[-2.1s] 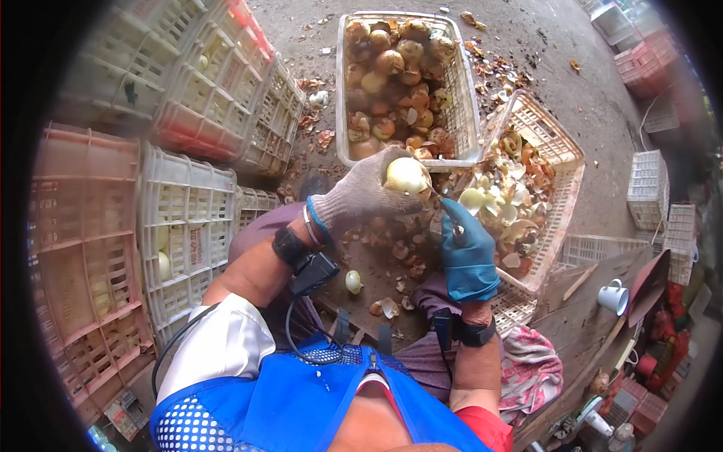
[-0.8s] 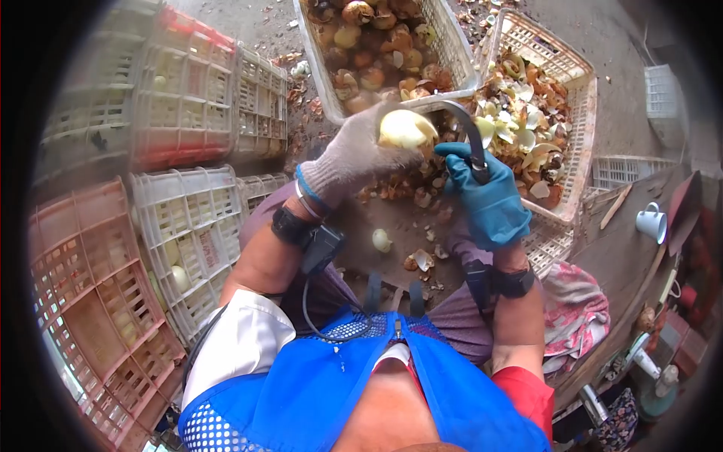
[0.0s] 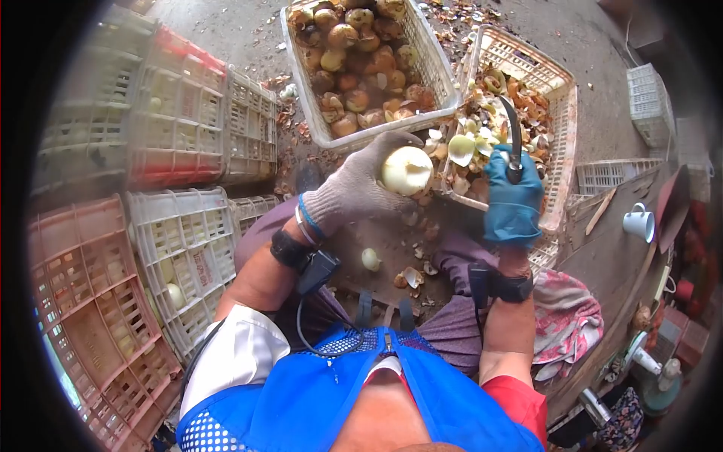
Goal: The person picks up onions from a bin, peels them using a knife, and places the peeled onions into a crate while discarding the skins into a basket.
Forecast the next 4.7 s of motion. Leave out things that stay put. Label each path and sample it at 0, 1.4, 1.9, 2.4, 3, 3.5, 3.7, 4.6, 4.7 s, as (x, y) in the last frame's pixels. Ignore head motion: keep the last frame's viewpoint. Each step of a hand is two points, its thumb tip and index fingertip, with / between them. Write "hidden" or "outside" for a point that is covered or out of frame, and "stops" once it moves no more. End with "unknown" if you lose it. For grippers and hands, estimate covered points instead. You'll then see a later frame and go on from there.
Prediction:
yellow onion: (407, 171) (410, 147) (414, 157) (406, 157) (412, 161) (377, 132) (379, 137) (383, 131) (385, 133)
curved knife: (515, 136) (422, 165) (427, 180) (424, 174) (485, 142) (496, 139) (440, 152) (484, 142) (439, 154)
left hand: (416, 206)/(418, 143) (404, 160)/(411, 129) (410, 167)/(413, 136) (401, 182)/(404, 133) (398, 168)/(414, 131) (386, 158)/(373, 111) (392, 161)/(378, 111) (392, 153)/(380, 110) (396, 154)/(384, 115)
right hand: (493, 155)/(497, 147) (456, 181)/(446, 139) (453, 183)/(448, 145) (456, 177)/(452, 141) (484, 164)/(490, 144) (463, 158)/(456, 153) (431, 174)/(427, 164) (451, 168)/(444, 163) (434, 174)/(437, 161)

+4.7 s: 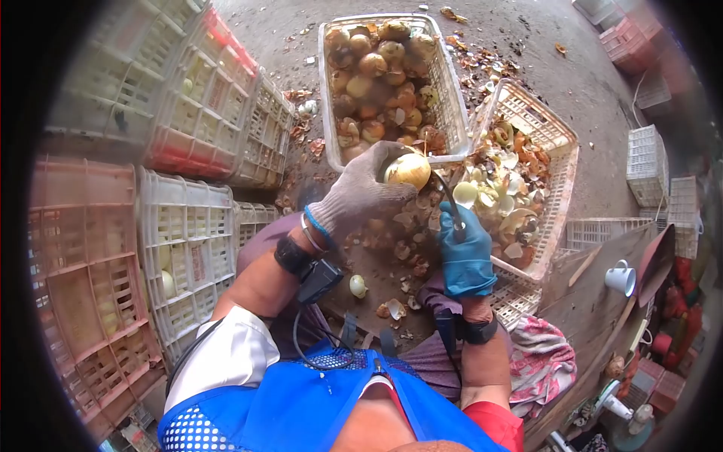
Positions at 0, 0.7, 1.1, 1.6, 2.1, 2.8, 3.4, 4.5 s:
yellow onion: (408, 172) (419, 177) (416, 176) (417, 177) (413, 176) (439, 201) (437, 198) (427, 200)
curved knife: (450, 199) (449, 207) (453, 211) (448, 205) (466, 192) (496, 195) (532, 196) (508, 199)
left hand: (416, 194)/(408, 154) (420, 191)/(423, 163) (418, 194)/(416, 162) (421, 196)/(416, 155) (423, 197)/(415, 156) (442, 224)/(441, 184) (442, 218)/(443, 182) (437, 202)/(438, 188)
right hand: (443, 216)/(447, 205) (463, 221)/(468, 196) (454, 223)/(456, 196) (461, 224)/(462, 197) (444, 211)/(442, 201) (465, 208)/(469, 197) (518, 208)/(538, 196) (479, 208)/(479, 202)

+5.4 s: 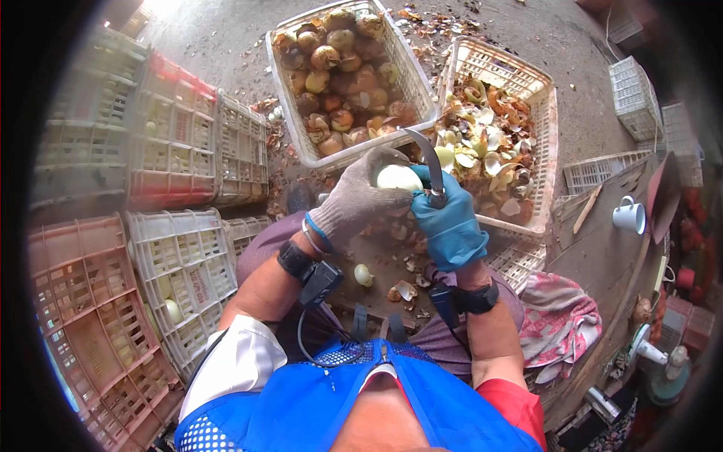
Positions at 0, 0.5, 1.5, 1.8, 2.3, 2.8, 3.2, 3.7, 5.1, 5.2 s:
yellow onion: (399, 181) (396, 181) (398, 190) (398, 190) (360, 159) hidden hidden hidden hidden hidden
curved knife: (433, 165) (446, 157) (430, 168) (439, 173) (485, 140) (481, 139) (468, 149) (488, 145) (472, 121) (474, 123)
left hand: (412, 196)/(406, 161) (407, 187)/(404, 171) (417, 208)/(414, 174) (406, 199)/(401, 167) (327, 139)/(374, 142) unknown
right hand: (415, 190)/(416, 170) (429, 180)/(427, 171) (422, 194)/(421, 174) (433, 185)/(432, 170) (470, 166)/(476, 153) (461, 167)/(462, 154) (444, 182)/(443, 169) (455, 165)/(453, 151) (446, 131)/(447, 126) (448, 133)/(449, 127)

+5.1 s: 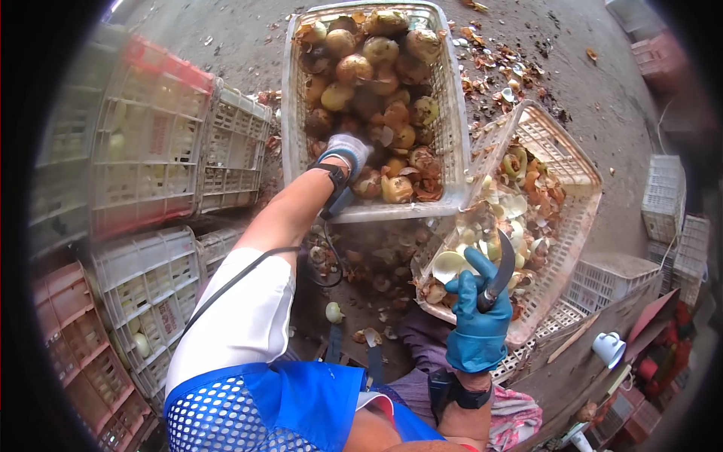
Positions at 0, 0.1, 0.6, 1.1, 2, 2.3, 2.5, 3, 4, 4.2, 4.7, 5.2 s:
yellow onion: hidden hidden (418, 221) (415, 357) (387, 319) (390, 325) (391, 331) (394, 354) (392, 326) (384, 306) (383, 331) (379, 335)
curved knife: (502, 271) (502, 274) (490, 301) (484, 359) (406, 333) (404, 336) (405, 344) (416, 331) (531, 342) (474, 322) (429, 323) (427, 329)
left hand: (351, 172)/(363, 152) (354, 174)/(364, 152) (417, 202)/(432, 194) (368, 306)/(366, 254) (379, 350)/(395, 286) (384, 357)/(398, 300) (387, 362)/(400, 304) (397, 381)/(406, 326) (391, 354)/(400, 297) (343, 307)/(397, 277) (366, 354)/(394, 288) (369, 360)/(389, 293)
right hand: (466, 276)/(471, 257) (467, 279)/(472, 260) (449, 317)/(466, 290) (437, 376)/(419, 354) (435, 351)/(433, 326) (441, 350)/(436, 328) (439, 352)/(441, 334) (449, 345)/(456, 321) (492, 330)/(492, 312) (429, 335)/(428, 320) (420, 342)/(432, 325) (436, 350)/(451, 331)

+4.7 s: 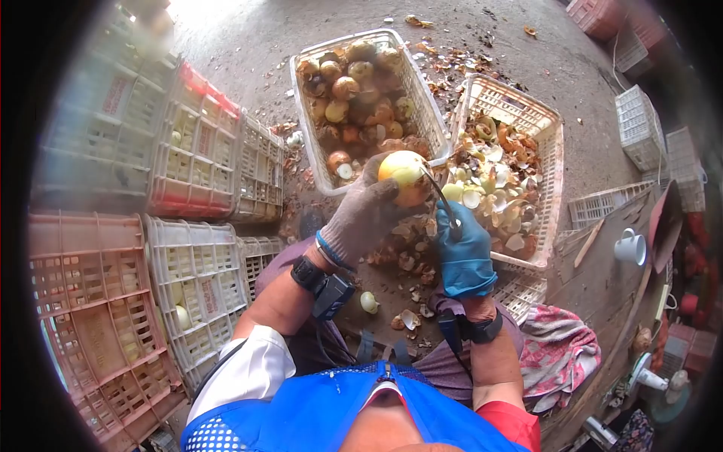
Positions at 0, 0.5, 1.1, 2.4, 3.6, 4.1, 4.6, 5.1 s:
yellow onion: (404, 176) (402, 182) (395, 181) (437, 201) (413, 186) (399, 170) (405, 177) (402, 176)
curved knife: (441, 197) (441, 204) (440, 212) (429, 222) (491, 189) (444, 202) (440, 201) (446, 198)
left hand: (396, 183)/(404, 154) (400, 192)/(402, 158) (399, 199)/(390, 157) (421, 201)/(442, 200) (424, 212)/(411, 161) (419, 192)/(399, 149) (418, 199)/(404, 161) (416, 200)/(400, 158)
right hand: (439, 214)/(444, 202) (456, 226)/(458, 196) (438, 222)/(437, 205) (453, 216)/(454, 195) (483, 210)/(493, 185) (449, 227)/(453, 206) (463, 225)/(459, 191) (439, 217)/(442, 204)

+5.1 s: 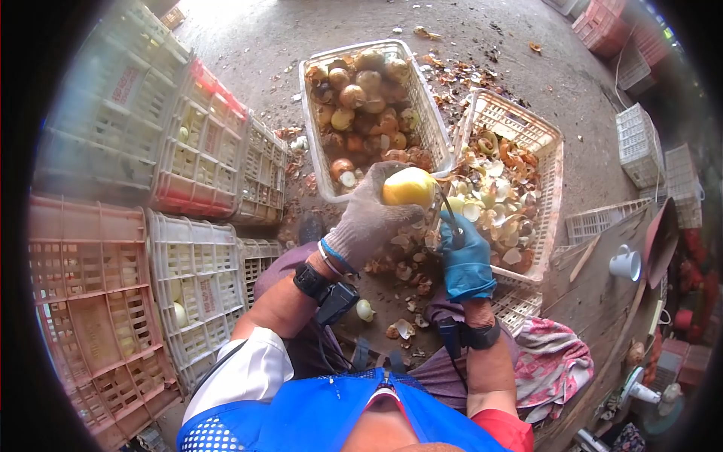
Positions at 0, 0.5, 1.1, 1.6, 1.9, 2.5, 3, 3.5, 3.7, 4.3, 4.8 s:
yellow onion: (408, 188) (409, 189) (410, 193) (410, 196) (425, 222) (419, 203) (410, 193) (406, 190) (410, 190) (426, 216) (430, 229)
curved knife: (448, 210) (445, 213) (448, 216) (471, 203) (472, 206) (464, 219) (436, 218) (439, 214) (445, 213) (456, 219) (498, 202)
left hand: (421, 212)/(406, 169) (418, 208)/(407, 171) (422, 222)/(410, 172) (418, 224)/(409, 176) (428, 247)/(430, 195) (404, 196)/(424, 183) (398, 191)/(413, 176) (409, 204)/(403, 172) (415, 207)/(402, 172) (431, 235)/(429, 198) (436, 232)/(436, 207)
right hand: (441, 229)/(444, 216) (454, 231)/(456, 204) (447, 227)/(451, 205) (439, 223)/(444, 208) (450, 224)/(454, 206) (460, 231)/(467, 198) (460, 235)/(462, 195) (452, 233)/(452, 200) (442, 223)/(449, 202) (443, 226)/(463, 194) (471, 213)/(480, 200)

